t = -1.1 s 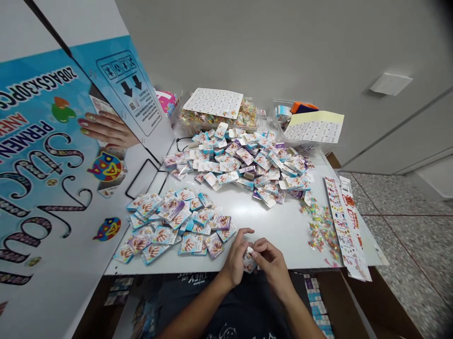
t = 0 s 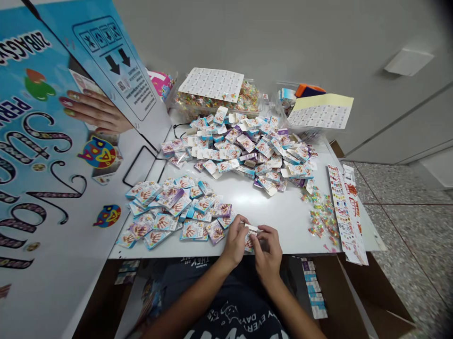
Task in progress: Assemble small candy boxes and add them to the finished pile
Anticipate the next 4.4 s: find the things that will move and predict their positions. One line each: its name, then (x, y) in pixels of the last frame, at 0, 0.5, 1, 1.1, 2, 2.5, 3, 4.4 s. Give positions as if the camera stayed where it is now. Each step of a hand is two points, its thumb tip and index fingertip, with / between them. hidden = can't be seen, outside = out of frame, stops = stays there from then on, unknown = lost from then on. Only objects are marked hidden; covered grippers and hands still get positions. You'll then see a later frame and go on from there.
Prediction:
small purple-edged candy box: (251, 238) (252, 239) (253, 243) (254, 242) (259, 248) (255, 242) (210, 230) (215, 229)
left hand: (249, 226)/(248, 226) (251, 231)/(249, 230) (253, 228)/(251, 234) (253, 228)/(251, 230) (258, 245)/(266, 238) (263, 248)/(258, 228) (221, 253)/(225, 244) (233, 248)/(232, 249)
right hand: (255, 236)/(256, 237) (255, 233)/(256, 228) (254, 233)/(254, 235) (253, 233)/(254, 235) (265, 234)/(265, 235) (260, 224)/(260, 227) (237, 175)/(238, 171) (212, 172)/(210, 169)

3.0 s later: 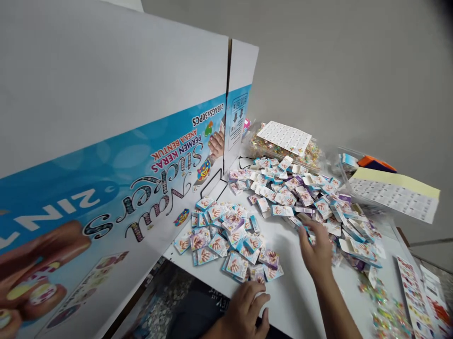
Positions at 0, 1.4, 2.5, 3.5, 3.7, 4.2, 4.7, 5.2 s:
clear plastic bag of candy boxes: hidden hidden (256, 177) (293, 199) (330, 219) (386, 332) outside (341, 334)
left hand: (263, 311)/(271, 302) (272, 311)/(268, 311) (253, 297)/(263, 293) (287, 306)/(285, 291) (283, 303)/(285, 294) (288, 337)/(291, 333) outside/(315, 294) (293, 289)/(302, 276)
right hand: (299, 227)/(299, 223) (264, 209)/(262, 205) (265, 172)/(263, 175) (330, 143)/(323, 150) (383, 159)/(373, 168) outside/(449, 325) outside outside

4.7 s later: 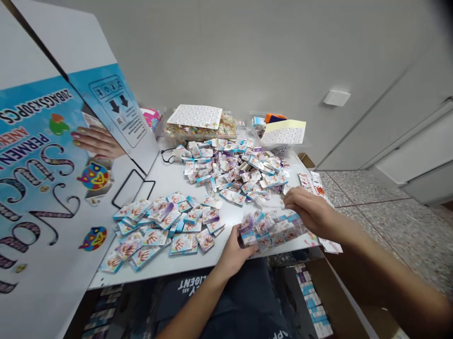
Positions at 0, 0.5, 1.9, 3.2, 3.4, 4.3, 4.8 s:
clear plastic bag of candy boxes: (273, 229) (263, 236) (259, 229) stops
left hand: (259, 244)/(247, 224) (234, 231)/(236, 218) (265, 280)/(262, 251) (259, 280)/(252, 250) (260, 288)/(251, 254) (238, 275)/(236, 257) (237, 264)/(234, 242)
right hand: (293, 205)/(289, 214) (299, 283)/(286, 282) (267, 243)/(270, 238) (263, 244)/(260, 236) (255, 249)/(260, 243) (246, 255)/(238, 240) (248, 255)/(239, 238)

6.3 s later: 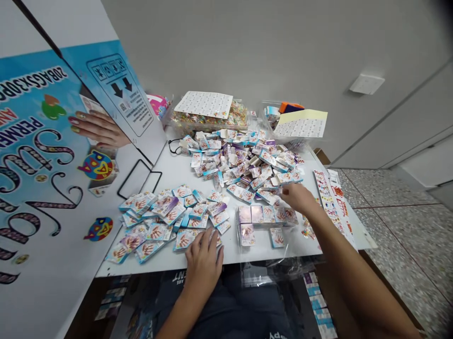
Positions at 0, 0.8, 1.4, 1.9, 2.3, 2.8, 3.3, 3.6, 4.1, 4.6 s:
small purple-edged candy box: (215, 240) (207, 236) (206, 250) (225, 278) (246, 309) (269, 276) (281, 257) (283, 246) (273, 236) (262, 239)
small blue-edged candy box: hidden hidden (254, 207) (207, 271) (256, 301) (280, 305) (281, 253) (283, 242) (273, 233) (262, 235)
left hand: (218, 244)/(218, 231) (217, 247)/(215, 232) (201, 247)/(211, 234) unknown
right hand: (281, 194)/(283, 196) (271, 199)/(277, 193) (259, 209)/(263, 206) (217, 303)/(208, 279) (267, 332)/(260, 298) (279, 290)/(271, 275) (286, 255)/(285, 243) (288, 247)/(288, 232) (278, 240)/(277, 233) (261, 244)/(270, 230)

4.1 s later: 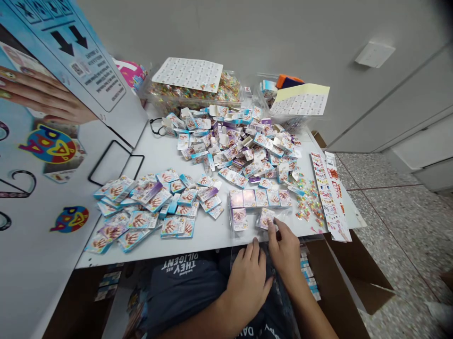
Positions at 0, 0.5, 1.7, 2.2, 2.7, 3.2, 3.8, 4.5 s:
small purple-edged candy box: (267, 221) (256, 224) (257, 229) (255, 225) (251, 223) hidden hidden hidden
small blue-edged candy box: (267, 218) (255, 221) (257, 226) (254, 222) (251, 220) stops
small stack of blue candy boxes: hidden hidden hidden hidden hidden (203, 199) (215, 203) (212, 238)
left hand: (274, 276)/(263, 251) (275, 280)/(266, 250) (274, 281)/(265, 249) (275, 280)/(262, 252) (273, 281)/(264, 251) (220, 237)/(222, 223) (217, 214)/(223, 198) (209, 231)/(213, 229)
right hand: (271, 224)/(271, 218) (254, 229)/(263, 215) (256, 238)/(267, 217) (264, 228)/(262, 219) (256, 232)/(257, 218) (261, 240)/(263, 231) (253, 255)/(248, 244) (229, 248)/(232, 233)

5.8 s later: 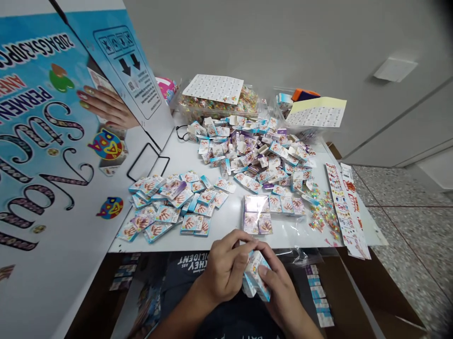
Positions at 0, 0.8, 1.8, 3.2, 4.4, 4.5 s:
small stack of blue candy boxes: (256, 275) (287, 238) (278, 224) (271, 221) stops
left hand: (245, 258)/(262, 243) (282, 292)/(279, 273) (281, 292)/(276, 274) (222, 205)/(219, 195) unknown
right hand: (261, 265)/(250, 246) (284, 237)/(285, 220) (281, 218)/(276, 220) (270, 240)/(278, 219) (274, 252)/(277, 240) (269, 262)/(270, 252)

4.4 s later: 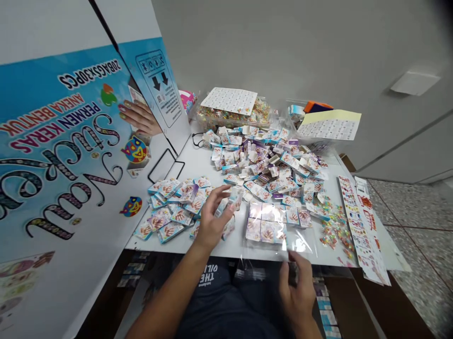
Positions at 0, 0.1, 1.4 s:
right hand: (283, 265)/(286, 252) (278, 276)/(279, 264) (239, 307)/(254, 266)

